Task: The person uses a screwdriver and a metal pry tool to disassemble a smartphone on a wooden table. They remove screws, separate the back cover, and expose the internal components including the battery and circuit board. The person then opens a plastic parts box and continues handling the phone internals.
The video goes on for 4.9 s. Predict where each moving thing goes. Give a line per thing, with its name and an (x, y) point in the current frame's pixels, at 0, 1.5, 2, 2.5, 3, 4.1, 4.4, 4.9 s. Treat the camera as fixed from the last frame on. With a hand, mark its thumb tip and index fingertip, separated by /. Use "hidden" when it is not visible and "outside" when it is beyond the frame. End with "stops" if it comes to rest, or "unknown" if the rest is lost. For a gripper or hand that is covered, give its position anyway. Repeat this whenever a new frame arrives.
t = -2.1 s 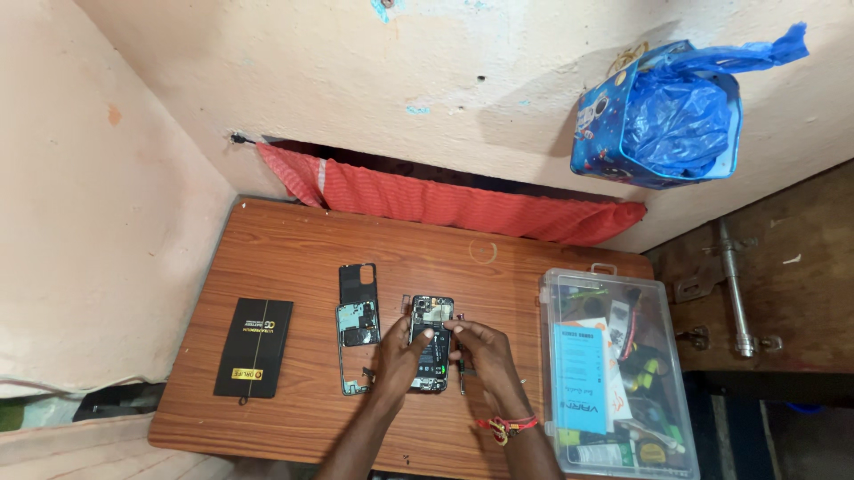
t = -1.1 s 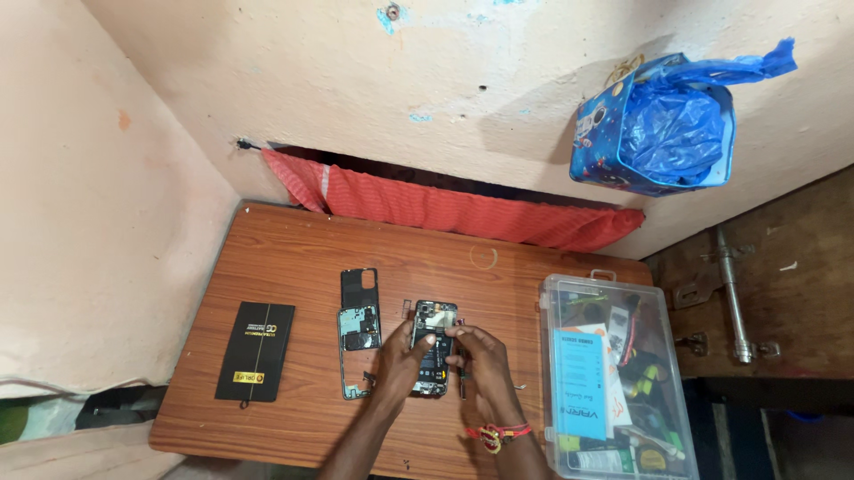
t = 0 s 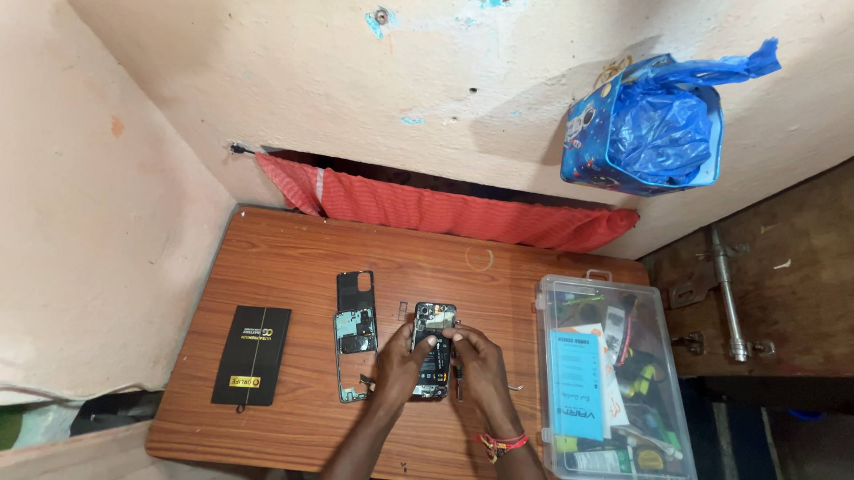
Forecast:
opened smartphone with exposed battery: (431, 351) (427, 351) (421, 343) (423, 339) (425, 336) (424, 334) (424, 334) (432, 338)
left hand: (432, 340)/(433, 333) (423, 333)/(431, 327) (430, 341)/(414, 319) (432, 340)/(419, 318) (434, 336)/(422, 315) (435, 335)/(421, 314) (434, 335)/(418, 312) (439, 336)/(427, 316)
right hand: (458, 336)/(445, 335) (433, 362)/(436, 330) (464, 370)/(447, 374) (467, 374)/(451, 375) (469, 372)/(453, 372) (461, 366)/(449, 362) (465, 369)/(449, 366) (453, 372)/(461, 359)

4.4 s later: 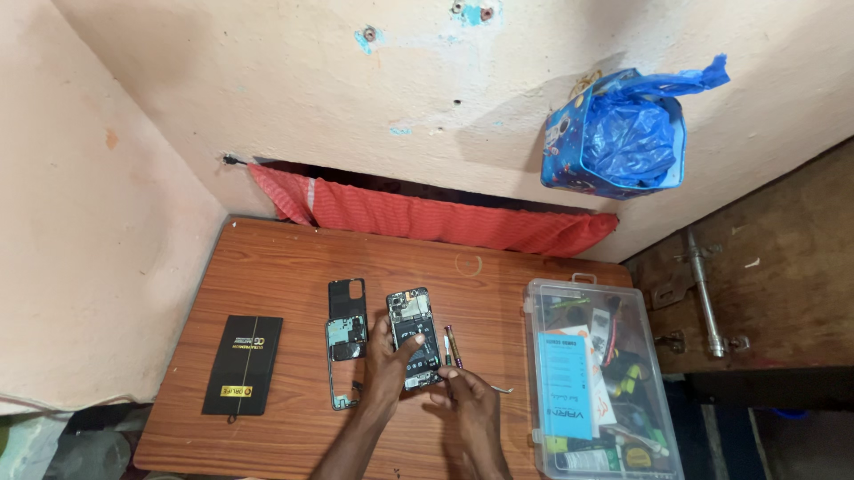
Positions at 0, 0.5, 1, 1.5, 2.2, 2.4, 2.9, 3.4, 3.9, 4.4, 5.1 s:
opened smartphone with exposed battery: (414, 339) (422, 343) (421, 346) (419, 351) (417, 358) (418, 359) (426, 365) stops
black flex ribbon cable: hidden hidden hidden hidden (434, 363) (435, 363) (437, 366) (440, 365) (444, 367) stops
left hand: (424, 339)/(407, 318) (429, 340)/(416, 321) (417, 340)/(407, 319) (420, 343)/(413, 322) (410, 361)/(394, 330) (415, 362)/(396, 322) (414, 376)/(404, 341) (434, 398)/(430, 384) (436, 393)/(438, 399) (428, 395)/(430, 399) (417, 394)/(421, 391)
right hand: (454, 372)/(439, 370) (443, 375)/(451, 363) (450, 364)/(451, 357) (442, 364)/(447, 353) (444, 361)/(443, 360) (436, 372)/(439, 358) (436, 374)/(436, 365) (447, 368)/(448, 372) (440, 385)/(443, 388) (446, 379)/(443, 377) (463, 379)/(465, 391)

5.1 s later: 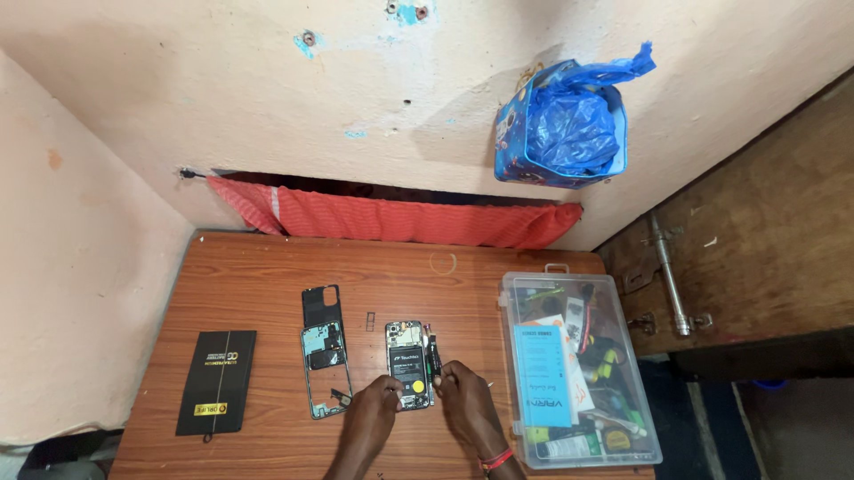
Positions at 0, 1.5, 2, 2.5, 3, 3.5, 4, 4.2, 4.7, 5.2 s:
clear plastic parts box with hinged lid: (576, 365) (593, 379) (638, 379) (658, 384) (656, 380) (660, 379) (659, 379) (664, 378) (657, 380) (654, 381)
flat light blue packet: (542, 375) (542, 375) (542, 375) (542, 375) (564, 382) (593, 390) (606, 380) (642, 383) (629, 391) (723, 396)
flat white and orange packet: (576, 369) (576, 369) (576, 369) (576, 369) (574, 367) (592, 388) (612, 377) (656, 366) hidden hidden
left hand: (395, 394)/(399, 391) (531, 413)/(529, 399) (591, 392)/(590, 399) (748, 386)/(741, 377) (776, 430)/(722, 364) (808, 451)/(739, 366) (775, 419)/(755, 365) (773, 416)/(769, 366) (778, 430)/(746, 374) (736, 397)/(763, 368)
right hand: (438, 376)/(441, 387) (553, 430)/(547, 434) outside (648, 420)/(641, 395) (560, 407)/(571, 379) (550, 421)/(553, 394) (577, 426)/(577, 407) (621, 423)/(618, 410) (592, 410)/(588, 389) (650, 409)/(670, 387)

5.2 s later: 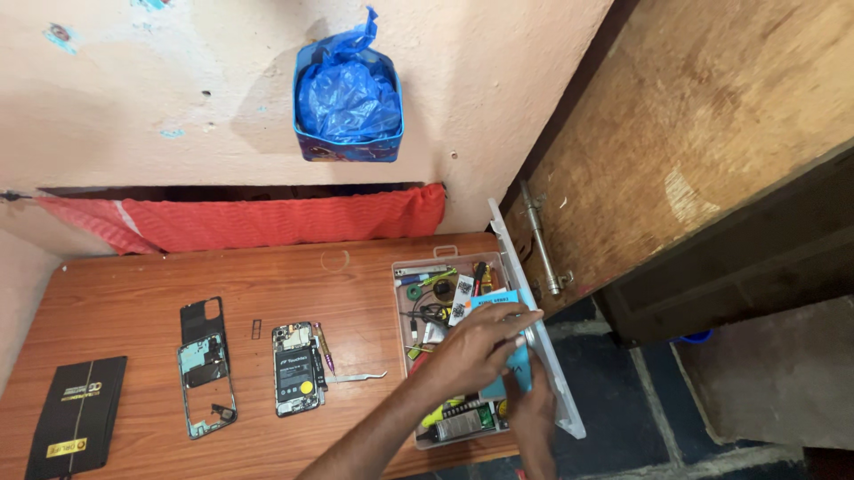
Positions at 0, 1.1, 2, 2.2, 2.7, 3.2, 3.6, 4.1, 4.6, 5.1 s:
flat light blue packet: (504, 344) (427, 348) (428, 352) (437, 356) (451, 376) (448, 382) (440, 379) (452, 369) (439, 359) (445, 347)
flat white and orange packet: hidden (397, 330) (399, 330) (409, 335) (426, 348) (423, 341) (429, 351) (437, 336) (458, 374) (447, 378)
small white, red and black carton: (463, 300) (463, 300) (463, 300) (463, 300) (463, 300) (472, 289) (501, 331) stops
left hand: (517, 344)/(539, 313) (415, 348)/(386, 308) (417, 353)/(399, 313) (427, 359)/(407, 315) (429, 377)/(409, 330) (481, 319)/(471, 294) (504, 390)/(490, 340) (465, 387)/(453, 337) (421, 344)/(423, 324) (437, 379)/(446, 352)
right hand: (507, 373)/(526, 350) (518, 378)/(529, 354) (538, 400)/(538, 357) (539, 402)/(533, 355) (538, 406)/(532, 352) (524, 392)/(533, 355) (519, 388)/(530, 353) (503, 396)/(520, 362) (490, 397)/(505, 364) (473, 426)/(477, 384)

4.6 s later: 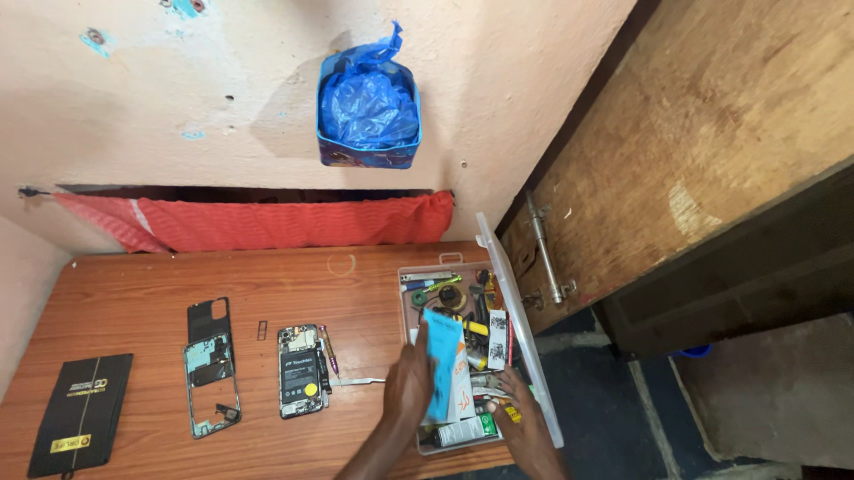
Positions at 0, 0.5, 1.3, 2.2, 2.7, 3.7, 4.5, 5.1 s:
clear plastic parts box with hinged lid: (474, 353) (482, 348) (482, 347) (467, 353) (452, 354) stops
flat light blue packet: (442, 363) (448, 351) (445, 328) (426, 328) stops
left hand: (424, 347)/(426, 328) (440, 382)/(449, 356) (430, 370)/(441, 354) (395, 424)/(398, 406) (281, 404)/(282, 388) (275, 395)/(259, 370) (279, 376)/(276, 368) (264, 384)/(269, 371)
right hand: (492, 401)/(507, 369) (475, 430)/(479, 388) (485, 432)/(482, 396) (370, 448)/(369, 427) (336, 423)/(338, 410) (289, 395)/(297, 374) (288, 384)/(304, 381) (300, 393)/(312, 378)

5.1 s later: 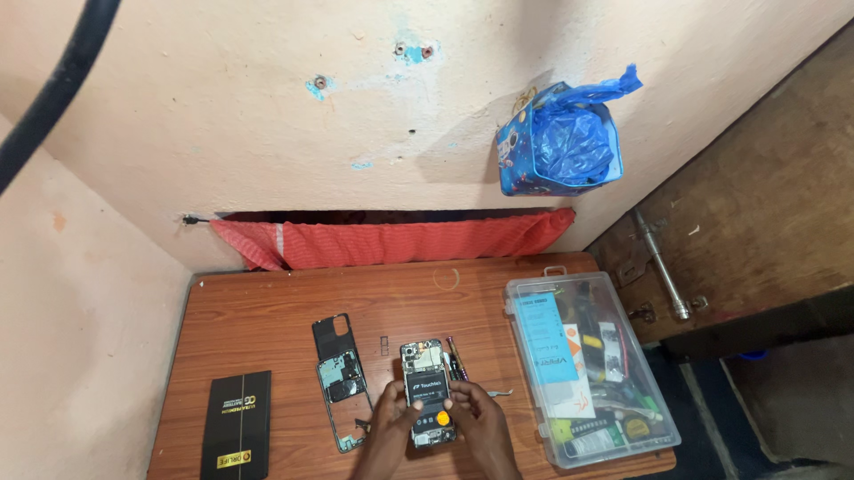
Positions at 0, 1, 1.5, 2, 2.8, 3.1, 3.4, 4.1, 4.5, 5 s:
opened smartphone with exposed battery: (428, 392) (440, 397) (442, 392) (444, 394) (452, 402) (442, 394) (411, 388) (409, 387) (411, 387) (414, 380)
black flex ribbon cable: (448, 378) (448, 378) (448, 378) (448, 378) (448, 378) (448, 378) (448, 378) (451, 371) (453, 370) (465, 368)
left hand: (423, 398)/(415, 384) (446, 393)/(434, 373) (449, 392)/(437, 372) (449, 390)/(433, 366) (415, 392)/(452, 368) (407, 388)/(449, 370) (381, 383)/(420, 370) (376, 382)/(416, 364) (378, 383)/(411, 364) (378, 375)/(423, 357)
right hand: (448, 406)/(451, 390) (474, 376)/(456, 375) (474, 372)/(457, 372) (472, 380)/(461, 361) (476, 379)/(476, 381) (483, 374)/(473, 366) (476, 373)/(477, 378) (455, 391)/(462, 382) (457, 388)/(466, 380) (481, 383)/(484, 378)

